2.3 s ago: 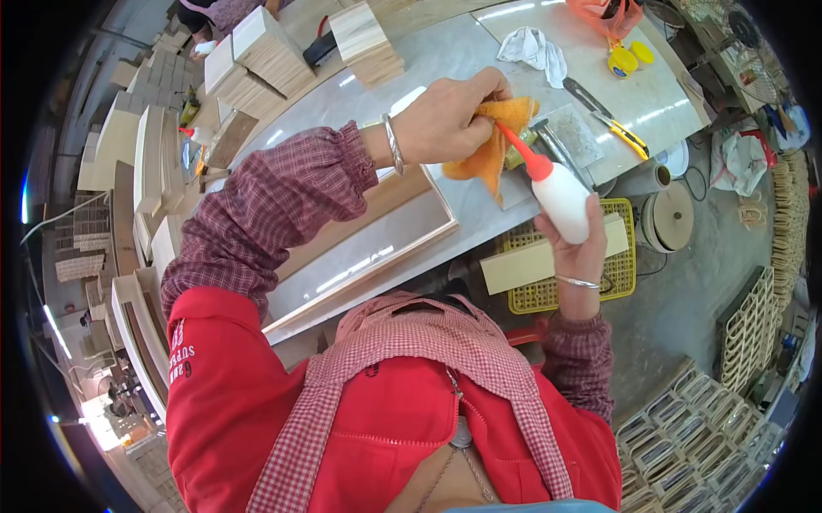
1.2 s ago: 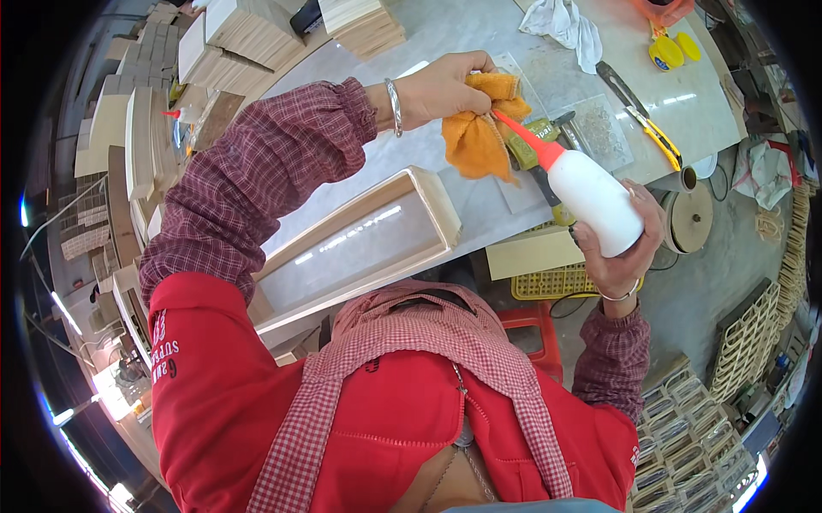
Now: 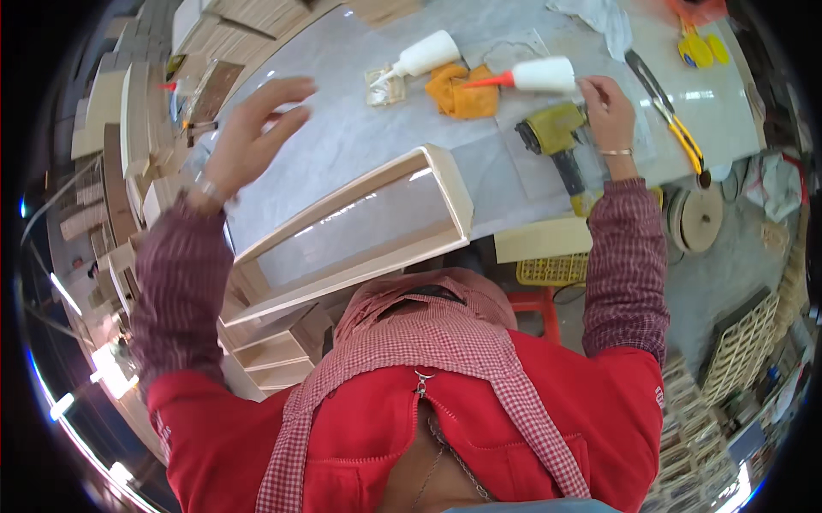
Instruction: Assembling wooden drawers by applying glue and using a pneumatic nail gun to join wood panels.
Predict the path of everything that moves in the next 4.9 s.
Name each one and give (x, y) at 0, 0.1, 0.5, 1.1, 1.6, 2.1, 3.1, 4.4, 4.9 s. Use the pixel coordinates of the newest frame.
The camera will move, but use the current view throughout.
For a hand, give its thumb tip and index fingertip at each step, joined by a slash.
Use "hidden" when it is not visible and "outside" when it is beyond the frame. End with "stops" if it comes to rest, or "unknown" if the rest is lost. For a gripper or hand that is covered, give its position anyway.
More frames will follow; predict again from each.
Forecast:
long thin pale wood panel: (565, 237) (565, 237) (565, 237) (573, 218) (577, 235) (484, 332) (293, 248) (320, 240) (339, 238)
left hand: (302, 115)/(312, 92) (270, 134)/(282, 113) (344, 307)/(355, 300) (367, 306)/(370, 301) (411, 293)/(411, 281) (415, 307)/(419, 297) (187, 314)/(185, 301) (225, 279)/(225, 278) (241, 288)/(233, 279)
right hand: (583, 90)/(587, 84) (597, 135)/(596, 134) (519, 285)/(521, 292) (500, 235)/(505, 238) (509, 256)/(506, 257) (489, 320)/(487, 318) (491, 165)/(489, 149) (527, 184)/(530, 165) (557, 187)/(552, 171)

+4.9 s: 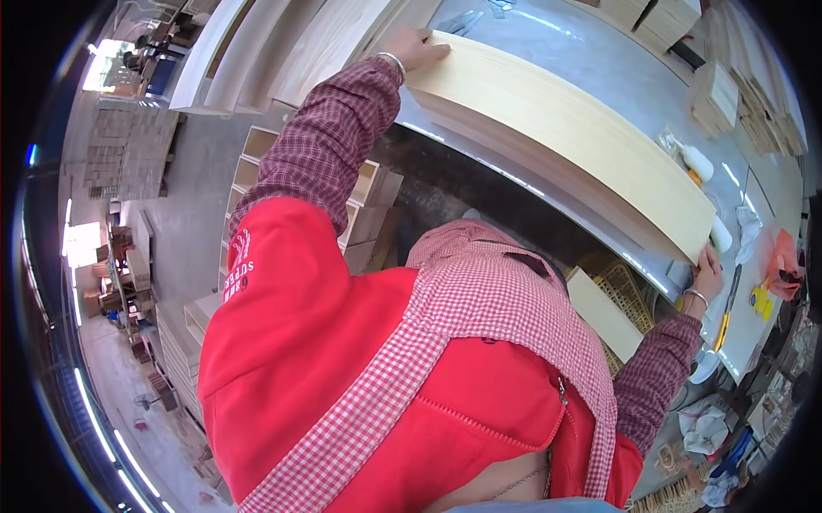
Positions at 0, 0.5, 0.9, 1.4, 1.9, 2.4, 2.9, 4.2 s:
long thin pale wood panel: (578, 131) (597, 123) (642, 131) (686, 137) (705, 144) (703, 140) (694, 141) (622, 131)
left hand: (443, 49)/(427, 37) (449, 19)/outside (668, 166)/(693, 128) (682, 208)/(716, 178) (690, 216)/(718, 181) (694, 221)/(717, 183) (698, 226)/(712, 187) (670, 208)/(702, 179)
right hand: (701, 251)/(703, 242) (695, 220)/(697, 215) (689, 229)/(693, 220) (698, 230)/(706, 221) (708, 222)/(719, 213) (705, 212)/(716, 202) (703, 218)/(715, 206) (720, 271)/(721, 266)

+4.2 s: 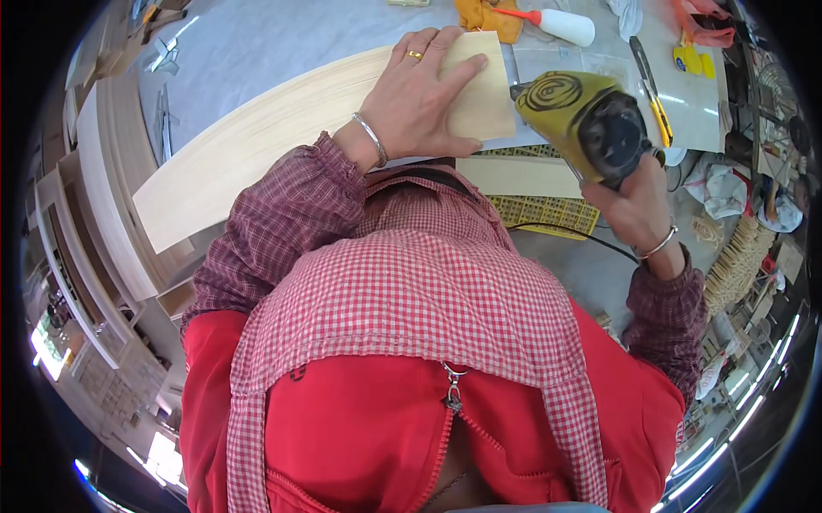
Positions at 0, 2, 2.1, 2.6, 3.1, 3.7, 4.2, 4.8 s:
long thin pale wood panel: (315, 122) (321, 117) (322, 118) (320, 114) (320, 111) (318, 115) (313, 107) (405, 84)
yellow pneumatic nail gun: (584, 126) (616, 112) (616, 113) (607, 157) (605, 167) (589, 184) (587, 174) (664, 144)
left hand: (470, 132)/(491, 58) (479, 164)/(512, 98) (478, 165)/(514, 98) (476, 155)/(502, 90) (471, 149)/(495, 86) (464, 136)/(488, 67) (469, 126)/(486, 54) (375, 138)/(375, 52)
right hand: (601, 176)/(604, 162) (623, 152)/(630, 128) (623, 156)/(631, 133) (615, 194)/(625, 177) (609, 216)/(612, 188) (575, 229)/(582, 204) (570, 216)/(575, 203) (655, 166)/(657, 176)

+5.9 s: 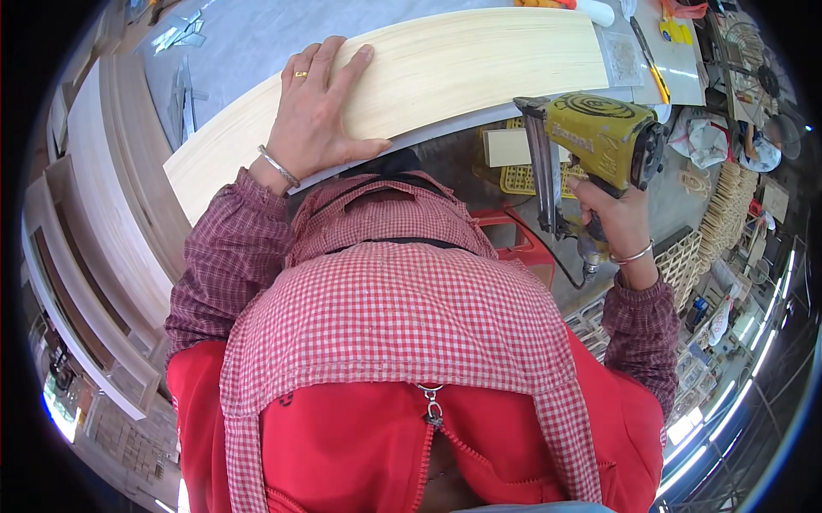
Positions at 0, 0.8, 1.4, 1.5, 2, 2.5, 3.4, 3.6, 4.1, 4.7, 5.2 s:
long thin pale wood panel: (385, 85) (391, 90) (345, 126) (344, 128) (328, 139) (348, 130) (353, 135) (356, 127) (351, 111) (367, 110) (210, 225)
yellow pneumatic nail gun: (593, 147) (608, 128) (590, 61) (588, 58) (586, 59) (533, 57) (493, 72) (525, 110) (505, 178) (519, 179) (204, 236)
left hand: (381, 134)/(376, 50) (388, 143)/(387, 56) (378, 168)/(367, 79) (376, 171)/(363, 80) (373, 182)/(361, 88) (341, 187)/(316, 103) (349, 186)/(330, 100) (350, 180)/(330, 97) (348, 164)/(322, 85) (359, 162)/(333, 82) (230, 262)/(219, 245)
right hand: (578, 185)/(581, 177) (594, 169)/(598, 162) (579, 94)/(580, 91) (576, 92)/(578, 91) (575, 98)/(579, 97) (530, 109)/(528, 91) (491, 132)/(501, 123) (505, 170)/(513, 156) (485, 239)/(495, 217) (502, 235)/(513, 199) (230, 281)/(242, 277)

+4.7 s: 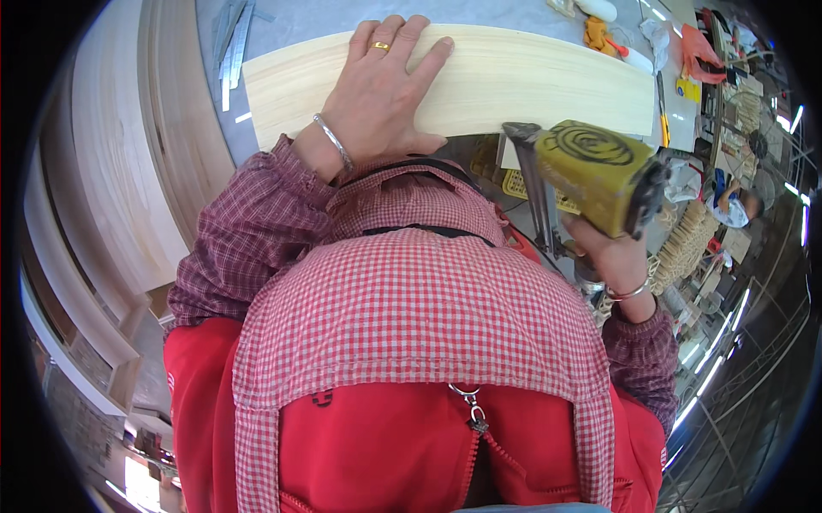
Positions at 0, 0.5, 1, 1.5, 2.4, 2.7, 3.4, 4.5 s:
long thin pale wood panel: (469, 80) (241, 152) hidden hidden (137, 257) (139, 260) (135, 269) (148, 279)
yellow pneumatic nail gun: (591, 180) (319, 135) (132, 194) (144, 187) (71, 228) (67, 233) (80, 243) (108, 267)
left hand: (434, 127)/(450, 40) (246, 208)/(243, 180) unknown
right hand: (570, 222)/(579, 195) (321, 214)/(346, 211) (145, 237)/(150, 216) (154, 232)/(164, 210) (88, 262)/(89, 247) (86, 263)/(86, 247) (101, 279)/(97, 257) (126, 295)/(115, 275)

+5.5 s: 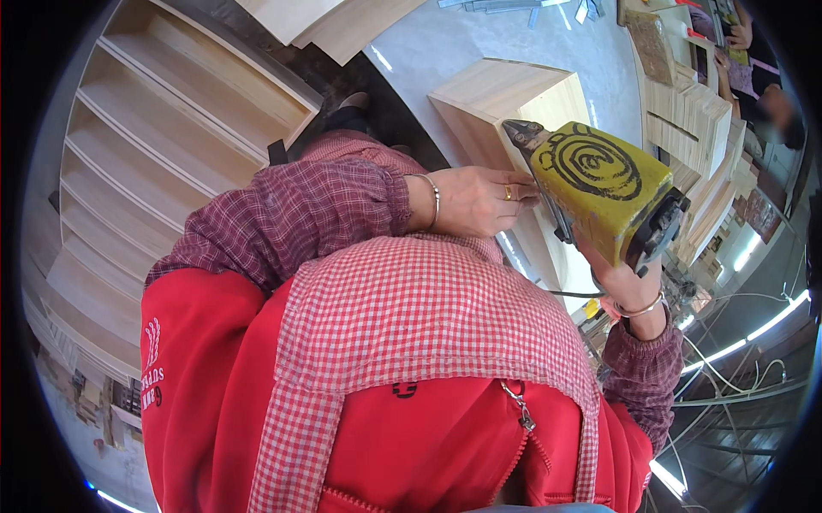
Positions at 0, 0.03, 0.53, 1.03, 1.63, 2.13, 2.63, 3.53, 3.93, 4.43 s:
long thin pale wood panel: (552, 231) (553, 232) (594, 163) (604, 153) (616, 139) (662, 165) (647, 186) (638, 173) (677, 227) hidden
long wooden drawer frame: (482, 109) (482, 109) (482, 109) (482, 109) (482, 109) hidden hidden hidden hidden (574, 124)
yellow pneumatic nail gun: (601, 192) (602, 193) (626, 236) (639, 234) (654, 232) (702, 272) (676, 244) (683, 250) stops
left hand: (505, 216)/(502, 216) (507, 216)/(503, 216) (542, 181)/(551, 179) unknown
right hand: (582, 238)/(589, 210) (583, 238)/(589, 210) (603, 265)/(612, 248) unknown

